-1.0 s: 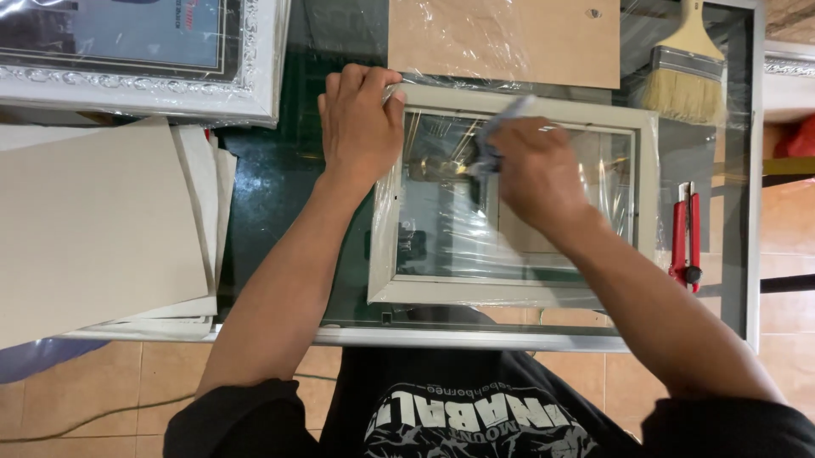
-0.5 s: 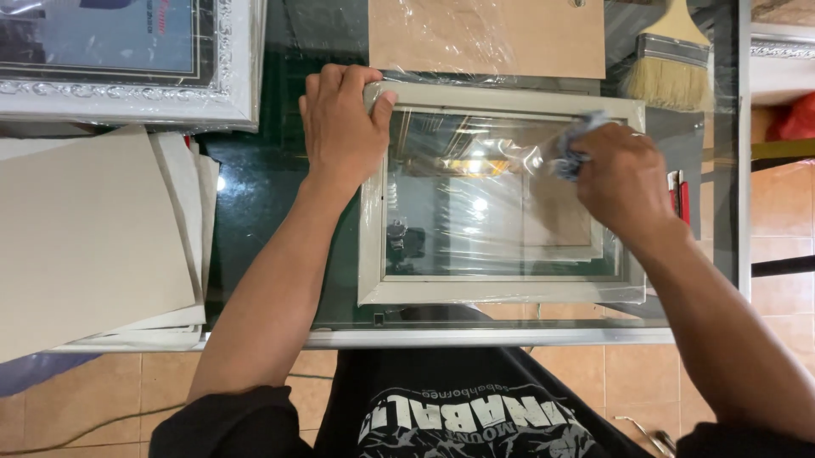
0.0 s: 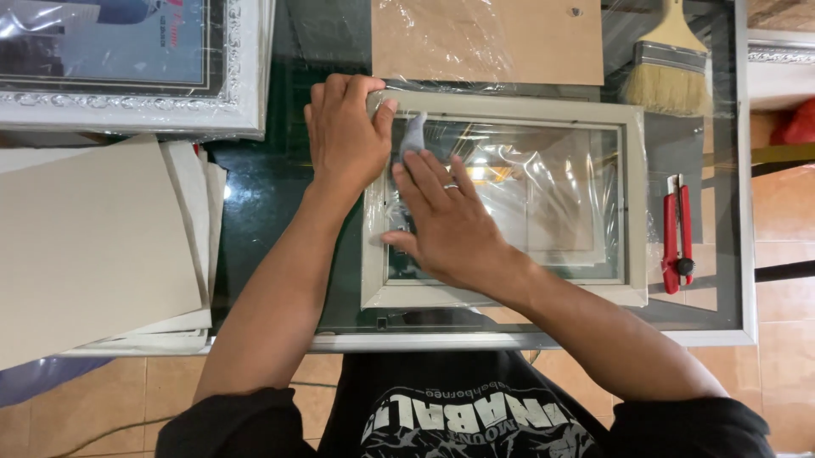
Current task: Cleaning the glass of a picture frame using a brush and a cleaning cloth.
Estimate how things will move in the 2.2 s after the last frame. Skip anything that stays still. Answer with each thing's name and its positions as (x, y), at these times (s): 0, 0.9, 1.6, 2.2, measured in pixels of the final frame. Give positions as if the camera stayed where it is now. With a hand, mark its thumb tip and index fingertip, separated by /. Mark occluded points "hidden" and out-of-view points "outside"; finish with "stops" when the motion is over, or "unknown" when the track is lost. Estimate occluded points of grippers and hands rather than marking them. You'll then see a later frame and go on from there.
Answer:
blue-grey cleaning cloth: (411, 150) (546, 189) (468, 151) (397, 150)
right hand: (384, 238)/(401, 168) (555, 217)/(551, 190) (444, 204)/(474, 149) (374, 220)/(403, 156)

